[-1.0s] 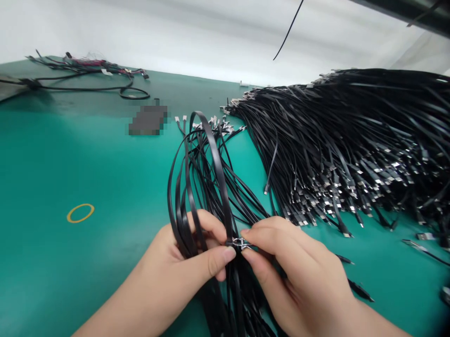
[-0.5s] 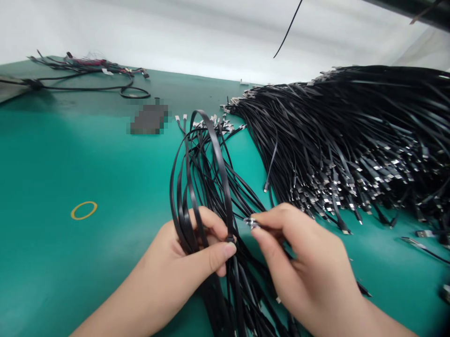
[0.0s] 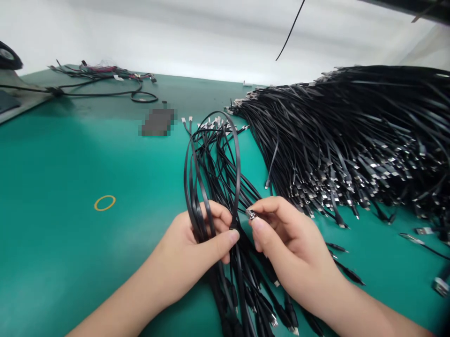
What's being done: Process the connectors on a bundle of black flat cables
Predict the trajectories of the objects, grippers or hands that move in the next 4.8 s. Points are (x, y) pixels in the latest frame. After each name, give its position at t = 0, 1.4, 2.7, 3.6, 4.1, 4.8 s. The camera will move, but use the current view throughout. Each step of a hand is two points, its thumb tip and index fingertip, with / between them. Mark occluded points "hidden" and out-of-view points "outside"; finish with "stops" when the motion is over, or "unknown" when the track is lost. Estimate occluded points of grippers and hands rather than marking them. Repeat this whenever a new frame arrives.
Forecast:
small metal nail clipper: (252, 215) (255, 210) (228, 310) (236, 279) (256, 210) (249, 219)
small bunch of black flat cables: (201, 225) (202, 224) (186, 227) (180, 216) (201, 228) (198, 224)
left hand: (239, 233)/(230, 231) (239, 230)/(239, 225) (197, 197)/(216, 219) (205, 197)/(213, 223) (247, 242)/(239, 235) (242, 237)/(227, 235)
right hand: (253, 219)/(247, 219) (258, 211)/(253, 214) (238, 317)/(246, 315) (240, 277)/(244, 287) (258, 217)/(252, 213) (250, 225)/(248, 231)

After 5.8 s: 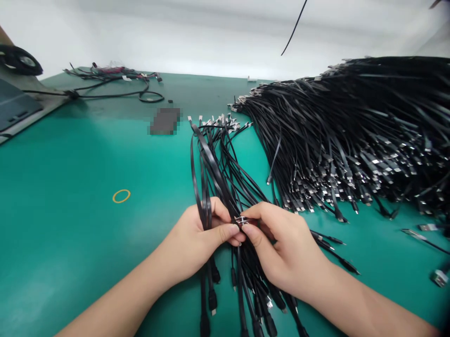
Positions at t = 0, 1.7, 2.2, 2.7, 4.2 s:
small metal nail clipper: (245, 221) (242, 229) (243, 234) (244, 239) (224, 264)
small bunch of black flat cables: (205, 216) (206, 215) (211, 210) (216, 204) (198, 217)
right hand: (247, 227)/(241, 229) (238, 238)/(226, 231) outside (221, 251)/(229, 240) (227, 280)/(219, 264)

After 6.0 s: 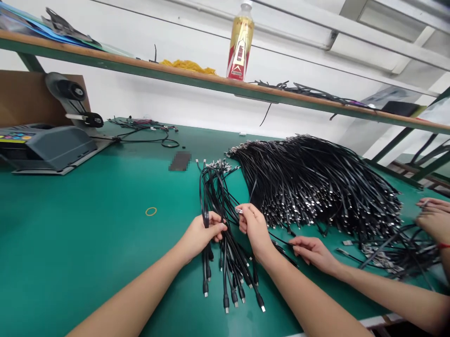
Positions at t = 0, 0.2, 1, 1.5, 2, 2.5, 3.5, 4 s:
small metal nail clipper: (240, 213) (238, 217) (234, 219) (234, 220) (234, 219) (235, 221) stops
right hand: (243, 207)/(236, 214) (236, 214)/(234, 216) (236, 221)/(231, 218) (235, 220)/(231, 220) (236, 221)/(232, 219) (235, 221)/(232, 221) stops

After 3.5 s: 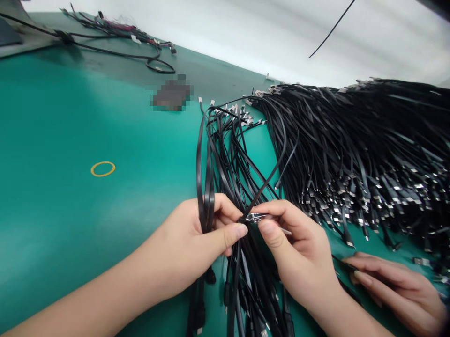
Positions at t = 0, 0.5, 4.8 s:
small metal nail clipper: (257, 217) (257, 218) (270, 207)

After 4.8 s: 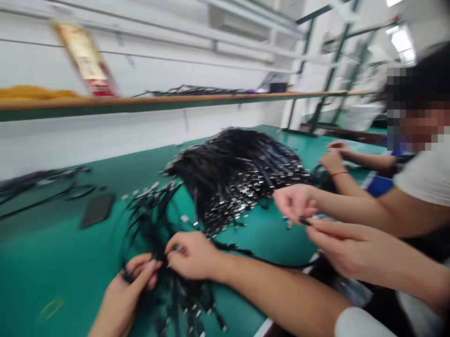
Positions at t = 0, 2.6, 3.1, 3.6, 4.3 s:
small bunch of black flat cables: hidden hidden hidden (126, 277) (121, 286)
right hand: (169, 263)/(164, 259) (269, 246)/(257, 233) (284, 243)/(278, 235) (177, 285)/(166, 271) (165, 288)/(149, 273)

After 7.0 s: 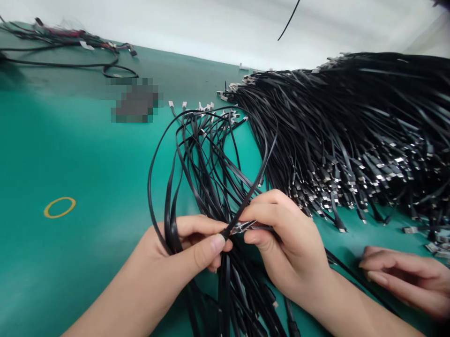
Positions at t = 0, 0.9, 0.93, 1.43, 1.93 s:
left hand: (225, 238)/(221, 251) (226, 244)/(233, 239) (227, 244)/(232, 240) (229, 244)/(233, 241) (229, 246)/(233, 248)
right hand: (245, 231)/(239, 220) (246, 235)/(244, 230) (246, 236)/(243, 230) (246, 241)/(243, 234) (245, 240)/(243, 236)

